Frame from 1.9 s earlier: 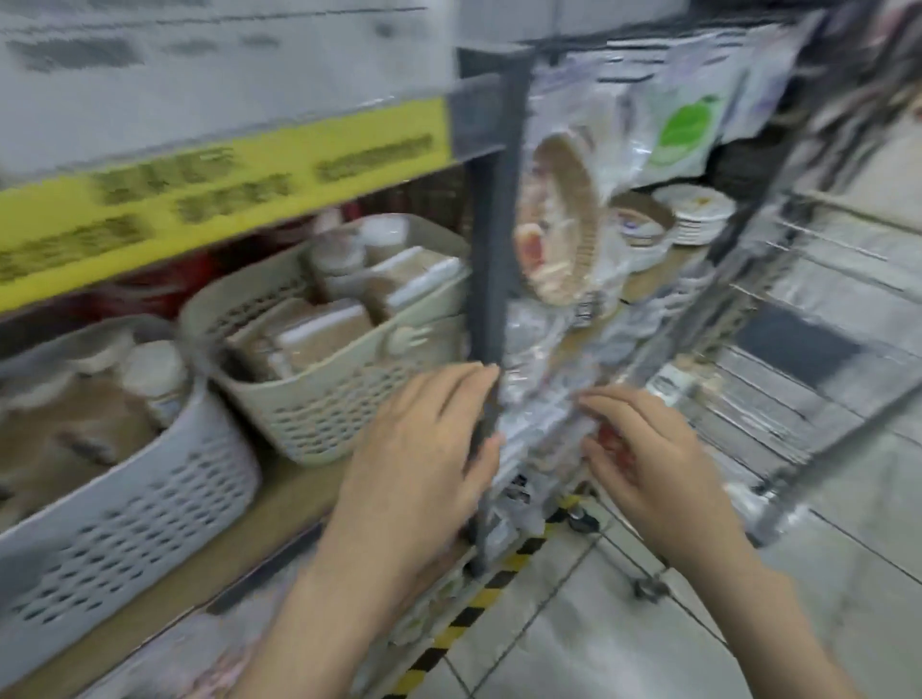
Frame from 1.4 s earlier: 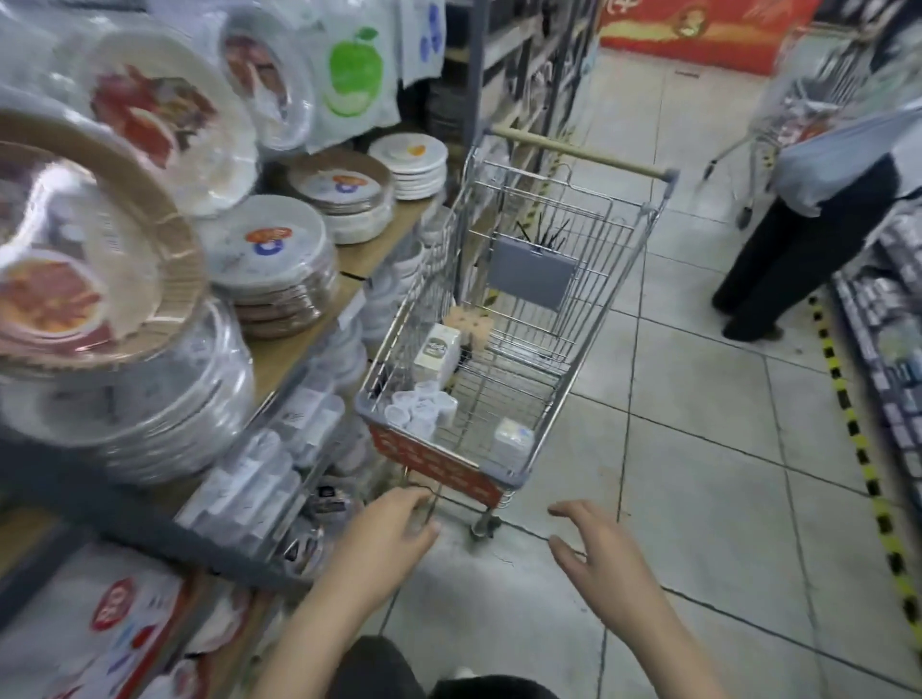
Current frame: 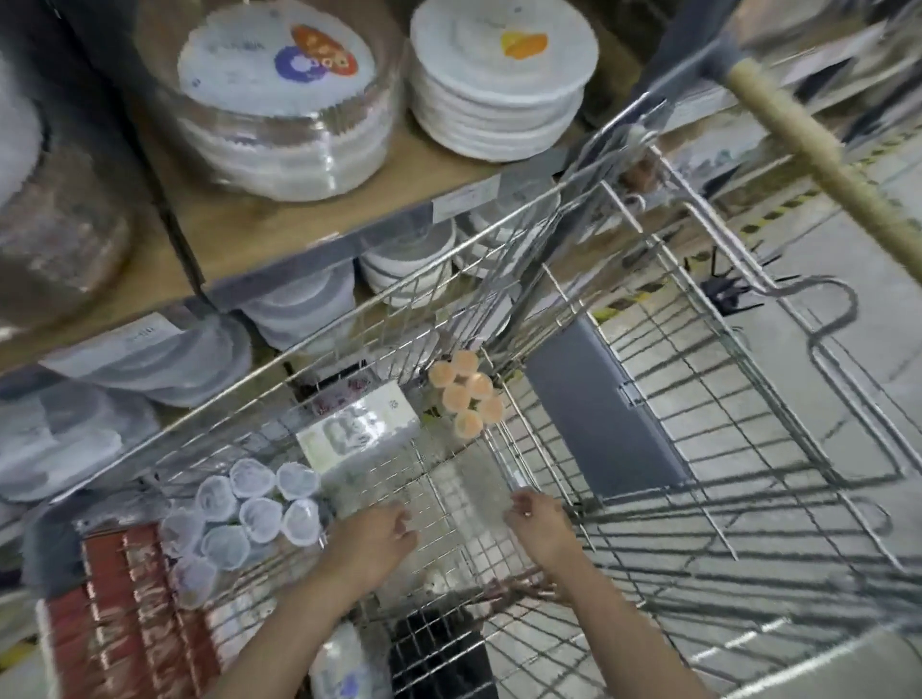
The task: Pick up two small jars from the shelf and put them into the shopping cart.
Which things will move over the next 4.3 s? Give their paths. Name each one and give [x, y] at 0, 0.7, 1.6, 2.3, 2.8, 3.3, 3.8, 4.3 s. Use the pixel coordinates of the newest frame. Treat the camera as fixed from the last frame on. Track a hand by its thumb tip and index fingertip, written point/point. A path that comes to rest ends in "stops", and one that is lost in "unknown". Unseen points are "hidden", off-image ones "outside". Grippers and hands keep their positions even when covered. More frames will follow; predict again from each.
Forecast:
small clear toothpick jar: [467, 425] [466, 421] [442, 450] outside hidden hidden hidden hidden
small clear toothpick jar: [491, 409] [489, 411] [494, 430] outside hidden hidden hidden hidden
left hand: [415, 532]/[413, 519] [471, 445]/[460, 420] [460, 468]/[437, 439] outside unknown
right hand: [507, 512]/[508, 498] [485, 431]/[496, 408] [480, 447]/[489, 422] outside unknown

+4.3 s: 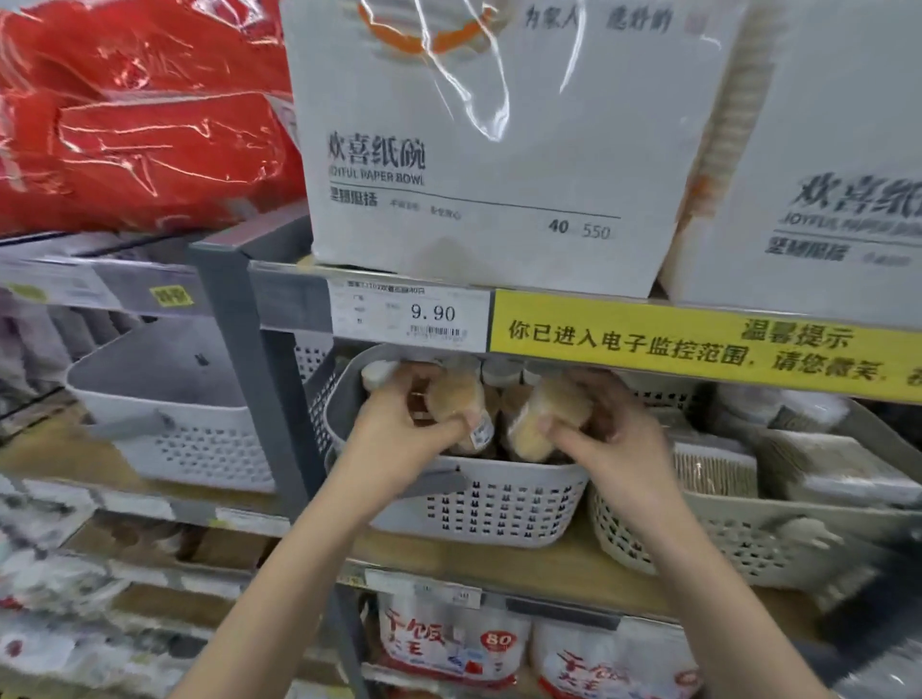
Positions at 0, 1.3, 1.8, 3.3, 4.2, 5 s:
small clear toothpick jar: [460, 408] [505, 438] [498, 436] hidden hidden hidden
small clear toothpick jar: [545, 418] [546, 446] [544, 445] hidden hidden hidden
left hand: [477, 425]/[455, 380] [502, 453]/[498, 416] [476, 426]/[471, 408] outside outside outside
right hand: [535, 426]/[552, 378] [541, 438]/[537, 417] [556, 429]/[552, 408] outside outside outside

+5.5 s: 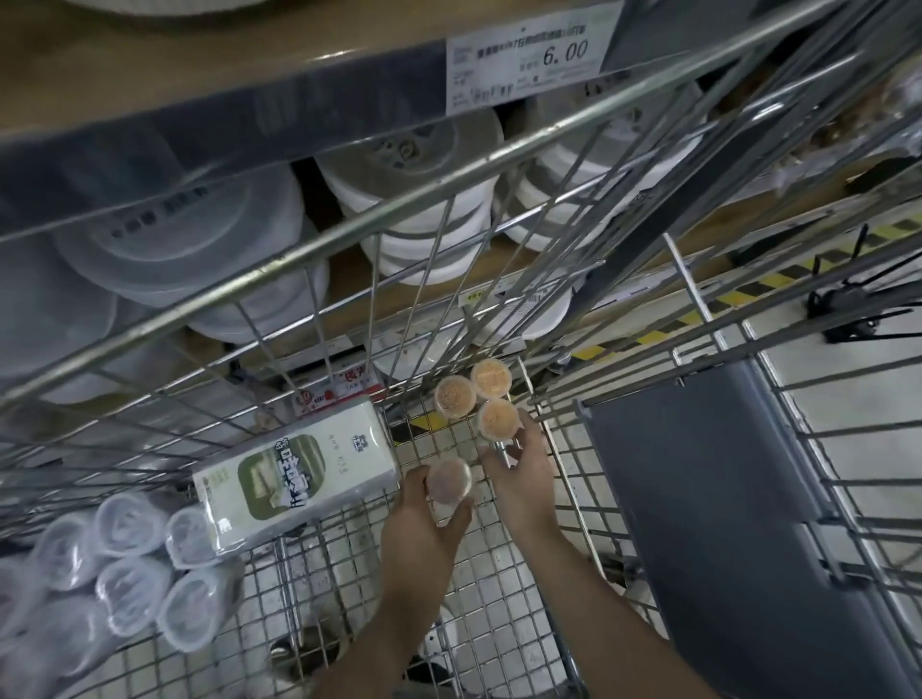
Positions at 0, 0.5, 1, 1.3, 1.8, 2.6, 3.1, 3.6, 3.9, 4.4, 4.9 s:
small clear toothpick jar: [448, 483] [402, 530] outside hidden hidden hidden hidden hidden hidden hidden hidden
small clear toothpick jar: [498, 422] [484, 440] outside hidden hidden hidden hidden hidden hidden hidden hidden
left hand: [471, 496]/[441, 465] [433, 543]/[404, 509] outside unknown
right hand: [479, 447]/[506, 410] [465, 452]/[494, 429] outside/[360, 639] unknown

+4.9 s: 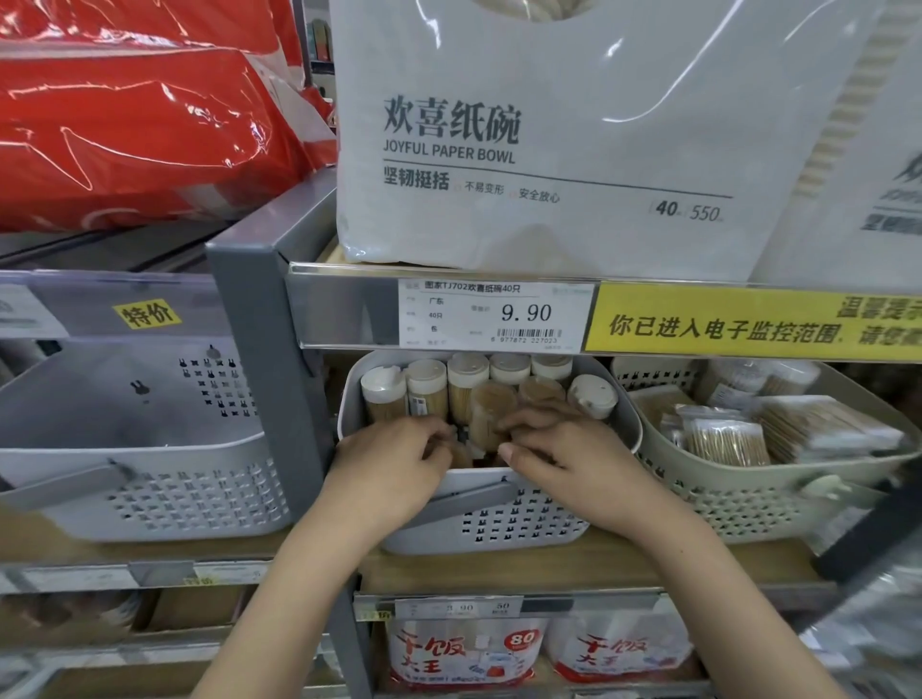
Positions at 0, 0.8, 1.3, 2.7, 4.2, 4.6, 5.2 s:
left hand: [446, 424]/[459, 410] [690, 514]/[673, 468] outside outside outside outside outside
right hand: [499, 445]/[492, 455] [807, 556]/[770, 512] outside outside outside outside outside

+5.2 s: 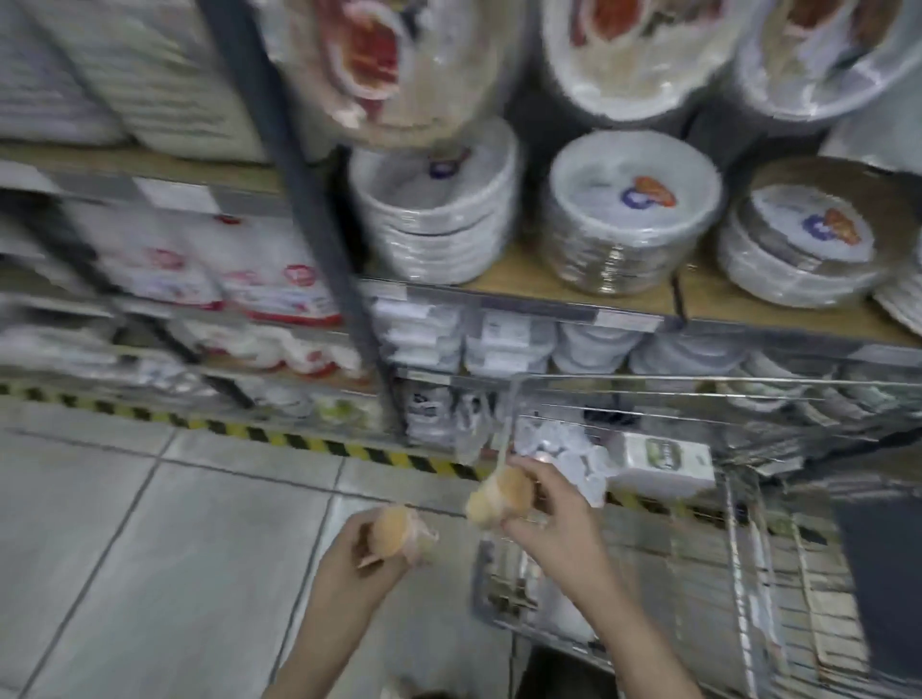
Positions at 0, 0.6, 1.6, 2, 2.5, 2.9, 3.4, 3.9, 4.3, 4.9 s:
small clear toothpick jar: [399, 535] outside outside outside outside outside outside outside outside outside
small clear toothpick jar: [500, 497] outside outside outside outside outside outside outside outside outside
left hand: [405, 557]/[387, 528] outside outside outside outside outside outside outside outside outside
right hand: [479, 524]/[489, 467] [38, 558]/[18, 502] outside outside outside outside outside outside outside outside

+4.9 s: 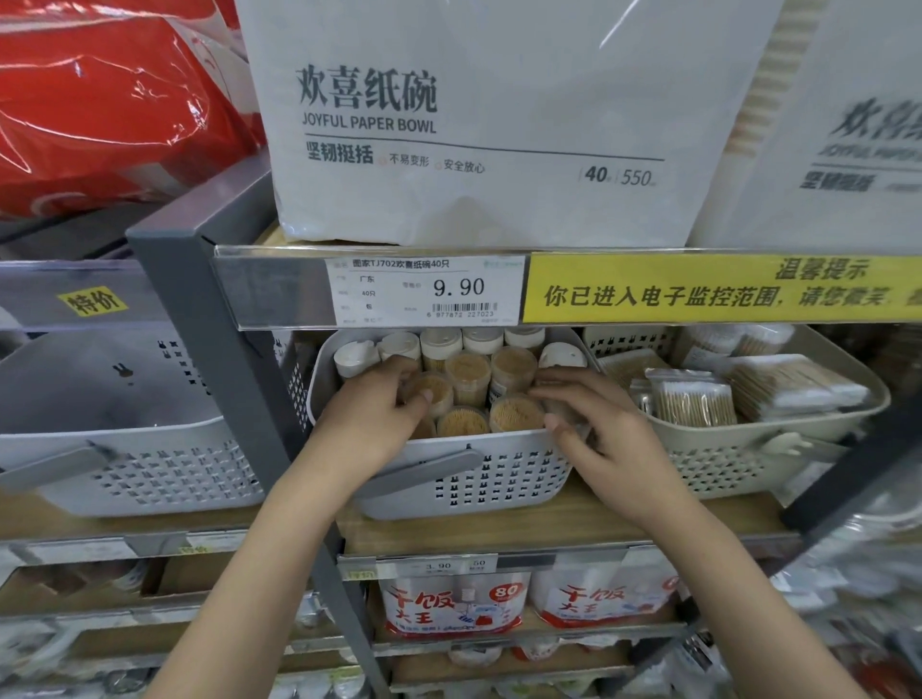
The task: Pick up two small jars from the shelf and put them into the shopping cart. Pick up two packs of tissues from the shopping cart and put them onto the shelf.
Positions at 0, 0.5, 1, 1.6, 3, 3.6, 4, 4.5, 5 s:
small clear toothpick jar: [428, 395] [491, 429] hidden hidden hidden hidden hidden hidden hidden
small clear toothpick jar: [516, 415] [541, 423] hidden hidden hidden hidden hidden hidden hidden
left hand: [426, 386]/[420, 367] [698, 530]/[695, 480] outside outside outside outside outside outside outside
right hand: [549, 412]/[525, 390] [821, 594]/[792, 548] outside outside outside outside outside outside outside

